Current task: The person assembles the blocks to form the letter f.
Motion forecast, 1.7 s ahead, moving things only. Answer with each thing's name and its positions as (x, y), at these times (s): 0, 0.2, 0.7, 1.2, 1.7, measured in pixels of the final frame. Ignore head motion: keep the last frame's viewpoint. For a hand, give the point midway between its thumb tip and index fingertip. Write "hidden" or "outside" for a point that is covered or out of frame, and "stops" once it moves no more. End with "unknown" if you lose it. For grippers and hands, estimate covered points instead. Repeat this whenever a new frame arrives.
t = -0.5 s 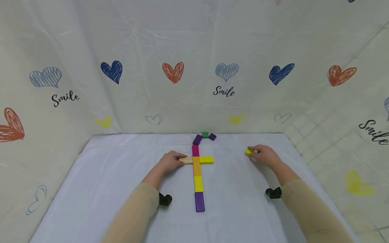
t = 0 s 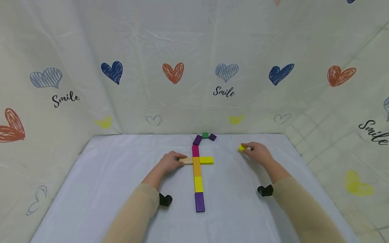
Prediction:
small yellow cube: (241, 148) (236, 146) (222, 142) (217, 141) (216, 142)
right hand: (248, 149) (243, 147) (229, 143) (223, 143) (223, 143)

